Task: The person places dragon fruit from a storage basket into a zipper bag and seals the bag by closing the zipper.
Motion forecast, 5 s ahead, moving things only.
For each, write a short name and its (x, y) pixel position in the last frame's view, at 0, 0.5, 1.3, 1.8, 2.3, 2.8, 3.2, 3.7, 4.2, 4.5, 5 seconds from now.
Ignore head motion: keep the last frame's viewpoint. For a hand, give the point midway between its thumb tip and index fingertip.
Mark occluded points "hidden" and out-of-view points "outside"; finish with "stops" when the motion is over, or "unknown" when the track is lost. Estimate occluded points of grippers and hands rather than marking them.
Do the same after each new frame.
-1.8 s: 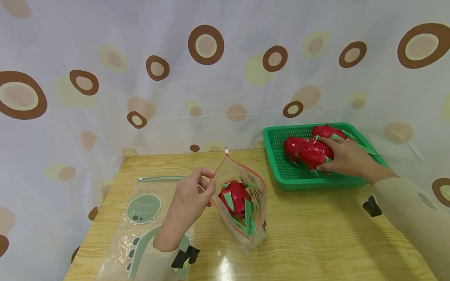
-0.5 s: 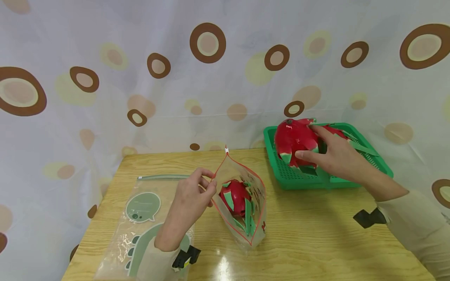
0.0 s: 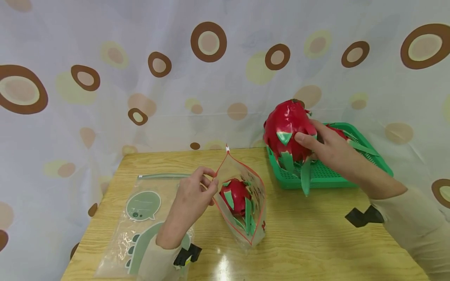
red dragon fruit: (290, 133) (264, 128) (238, 161) (240, 173) (237, 184) (234, 189) (232, 189) (233, 180) (234, 179) (237, 187) (240, 189)
clear cartoon-print bag with red zipper: (241, 203) (243, 204) (243, 218) (245, 222) (247, 222) (248, 223) (245, 223) (246, 218) (248, 217) (247, 215) (249, 211)
right hand: (297, 129) (276, 123) (251, 155) (251, 164) (244, 181) (246, 187) (245, 188) (246, 179) (245, 179) (245, 182) (251, 173)

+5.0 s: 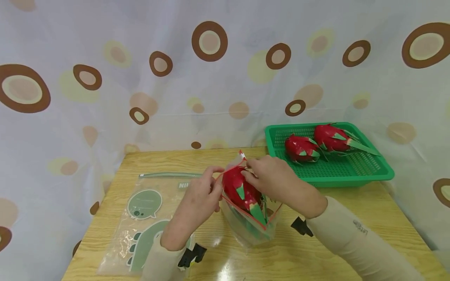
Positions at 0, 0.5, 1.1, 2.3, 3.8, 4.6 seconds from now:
red dragon fruit: (241, 188) (240, 188) (237, 186) (248, 180) (247, 189) (249, 187)
clear cartoon-print bag with red zipper: (250, 210) (249, 205) (238, 202) (236, 192) (239, 196) (240, 195)
left hand: (229, 176) (225, 167) (221, 178) (207, 187) (198, 180) (213, 182)
right hand: (251, 172) (251, 157) (252, 152) (281, 158) (291, 172) (288, 173)

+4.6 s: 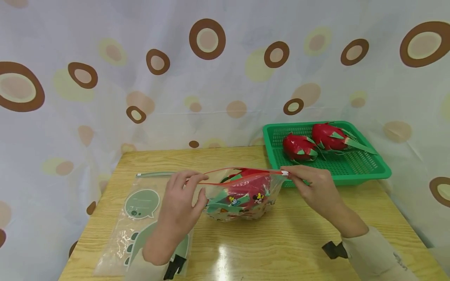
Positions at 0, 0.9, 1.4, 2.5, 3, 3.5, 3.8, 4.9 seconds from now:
red dragon fruit: (247, 187) (247, 183) (246, 183) (244, 187) (242, 184) (240, 182) (240, 182) (252, 185)
clear cartoon-print bag with red zipper: (238, 195) (231, 193) (230, 193) (227, 192) (226, 190) (227, 190) (229, 190) (242, 195)
left hand: (211, 182) (286, 195) (292, 181) (287, 179) (285, 178) (277, 177) (270, 177) (249, 177)

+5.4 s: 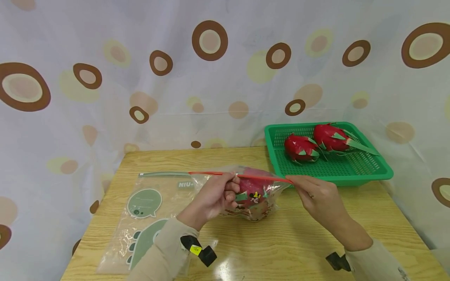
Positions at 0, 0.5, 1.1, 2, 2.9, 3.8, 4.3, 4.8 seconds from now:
red dragon fruit: (252, 187) (250, 187) (249, 186) (250, 186) (253, 189) (254, 200) (261, 200) (259, 192)
clear cartoon-print bag with red zipper: (242, 195) (240, 195) (240, 194) (239, 194) (241, 195) (242, 203) (247, 203) (245, 196)
left hand: (241, 176) (232, 175) (219, 174) (201, 173) (202, 180) (225, 202) (229, 203) (233, 192)
right hand: (293, 180) (292, 180) (293, 180) (293, 180) (295, 184) (267, 210) (264, 206) (264, 194)

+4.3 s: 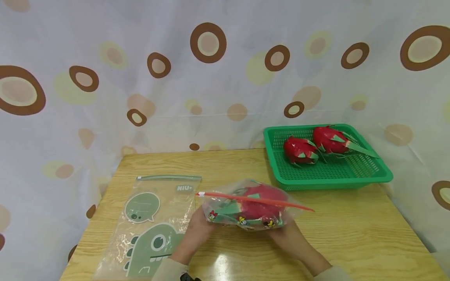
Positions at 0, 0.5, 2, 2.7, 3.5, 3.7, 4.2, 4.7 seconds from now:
red dragon fruit: (260, 203) (258, 195) (246, 185) (245, 179) (244, 163) (243, 159) stops
clear cartoon-print bag with red zipper: (247, 206) (244, 199) (241, 203) (239, 198) (239, 178) (238, 175) stops
left hand: (228, 207) (232, 195) (226, 188) (254, 210) (249, 187) unknown
right hand: (264, 209) (263, 197) (265, 199) (257, 208) (255, 188) (254, 185) (255, 179) (255, 180)

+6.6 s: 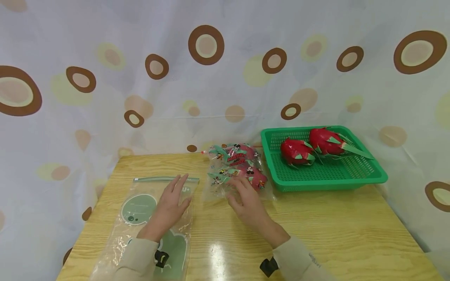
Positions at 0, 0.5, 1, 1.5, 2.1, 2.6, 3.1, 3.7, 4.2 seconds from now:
clear zipper bag with green monster print: (150, 228) (150, 228) (150, 228) (158, 230) (159, 223) (174, 209) (201, 202) (230, 201) (246, 204)
left hand: (196, 183) (155, 193) (133, 210) (130, 213) (133, 205) (145, 190) (170, 182) (195, 180) (209, 179)
right hand: (231, 188) (210, 209) (200, 218) (203, 211) (199, 207) (214, 196) (238, 185) (266, 181) (280, 187)

